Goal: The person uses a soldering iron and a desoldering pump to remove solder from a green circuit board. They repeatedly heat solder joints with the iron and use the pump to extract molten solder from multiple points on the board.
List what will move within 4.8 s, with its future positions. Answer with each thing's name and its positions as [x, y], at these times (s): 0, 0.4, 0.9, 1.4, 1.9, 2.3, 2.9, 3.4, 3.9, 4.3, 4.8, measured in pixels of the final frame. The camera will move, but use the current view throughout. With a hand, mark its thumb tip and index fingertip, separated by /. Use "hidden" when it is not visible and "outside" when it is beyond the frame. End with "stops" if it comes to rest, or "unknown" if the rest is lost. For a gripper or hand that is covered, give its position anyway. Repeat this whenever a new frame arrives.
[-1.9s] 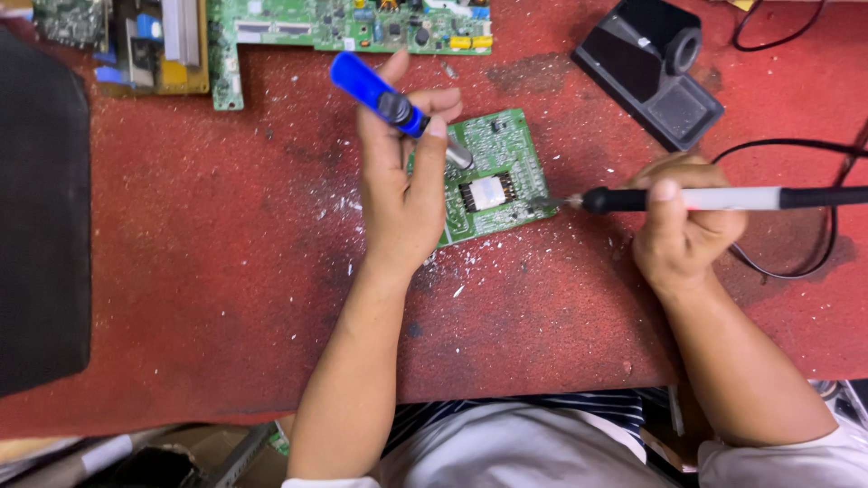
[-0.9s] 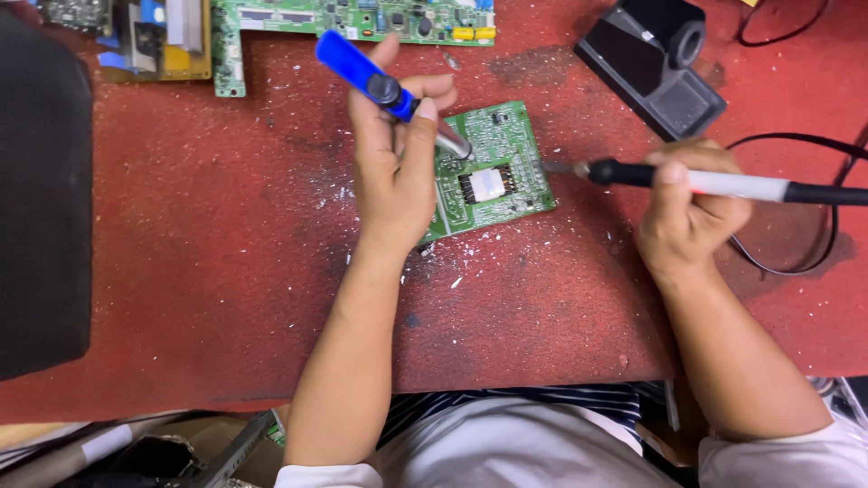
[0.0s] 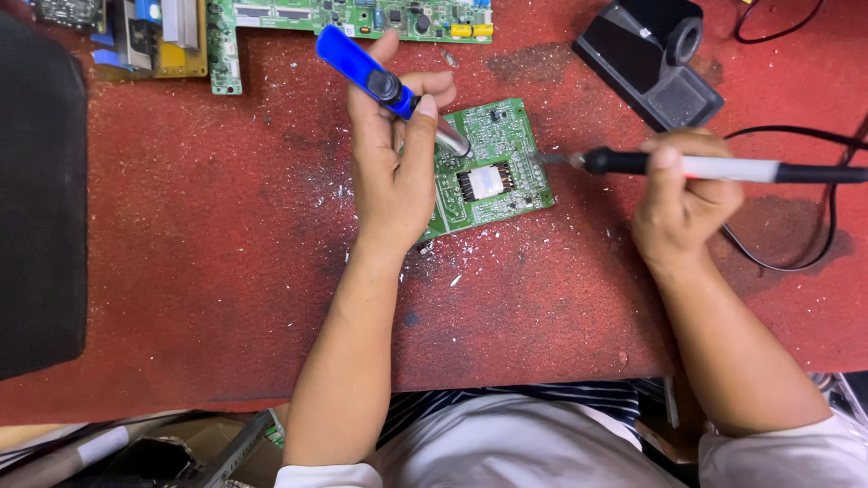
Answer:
black and white soldering iron: [692, 167] [708, 166] [707, 164] [710, 165] [651, 255] [637, 240] [685, 176] stops
right hand: [668, 147]/[659, 154] [697, 144]/[678, 151] [690, 142]/[676, 153] [696, 141]/[673, 157] [607, 244]/[626, 223] [608, 226]/[620, 213] [679, 160]/[662, 155] [674, 159]/[660, 154] [674, 158]/[659, 157] [677, 158]/[663, 155] [669, 163]/[658, 160]

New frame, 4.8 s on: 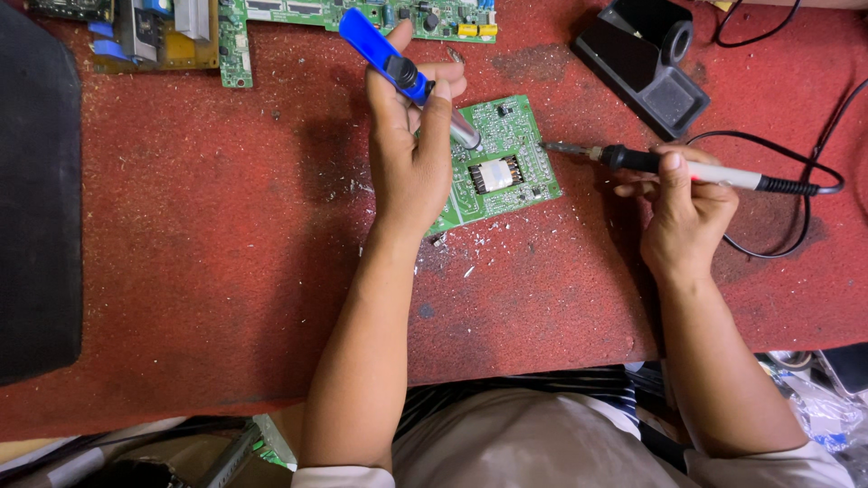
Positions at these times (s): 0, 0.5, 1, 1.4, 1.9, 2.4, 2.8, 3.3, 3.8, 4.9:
blue desoldering pump: [408, 79] [409, 79] [408, 79] [410, 79] [411, 80] [419, 82] [435, 88] [420, 83] stops
black and white soldering iron: [684, 168] [688, 184] [693, 186] [708, 198] [703, 186] [682, 184] [668, 190] [693, 184] [657, 185] [643, 208]
left hand: [438, 86]/[404, 32] [438, 87]/[404, 32] [440, 88]/[404, 32] [438, 90]/[402, 33] [440, 90]/[406, 33] [451, 91]/[410, 33] [468, 97]/[431, 38] [451, 91]/[412, 36] stops
right hand: [672, 154]/[659, 153] [668, 175]/[670, 165] [677, 173]/[672, 168] [703, 182]/[683, 183] [699, 171]/[674, 172] [662, 174]/[667, 162] [648, 178]/[651, 172] [683, 170]/[676, 167] [642, 175]/[641, 168] [617, 191]/[621, 186]

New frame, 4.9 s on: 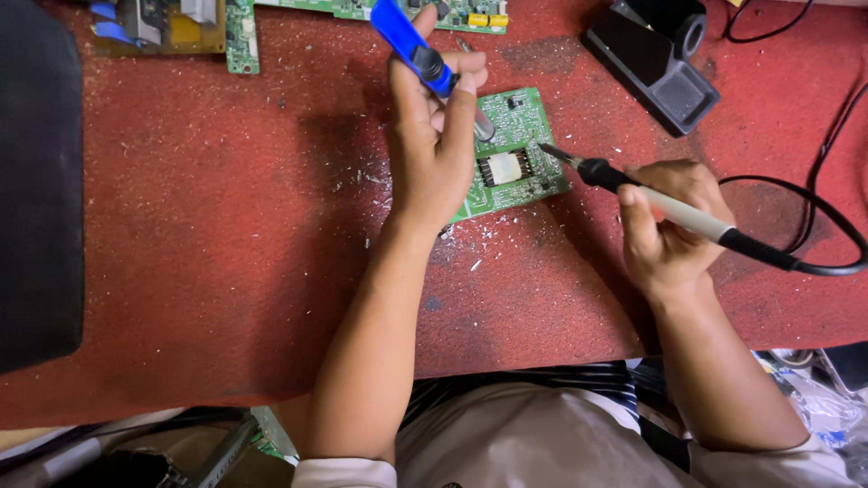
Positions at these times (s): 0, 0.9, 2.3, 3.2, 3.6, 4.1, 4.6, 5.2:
black and white soldering iron: [656, 202] [668, 228] [713, 123] [692, 110] stops
right hand: [630, 184]/[634, 179] [637, 206]/[644, 214] [722, 97]/[689, 119] [703, 89]/[673, 104] [704, 90]/[672, 106] [705, 91]/[673, 107] [703, 93]/[673, 108] [697, 94]/[673, 110]

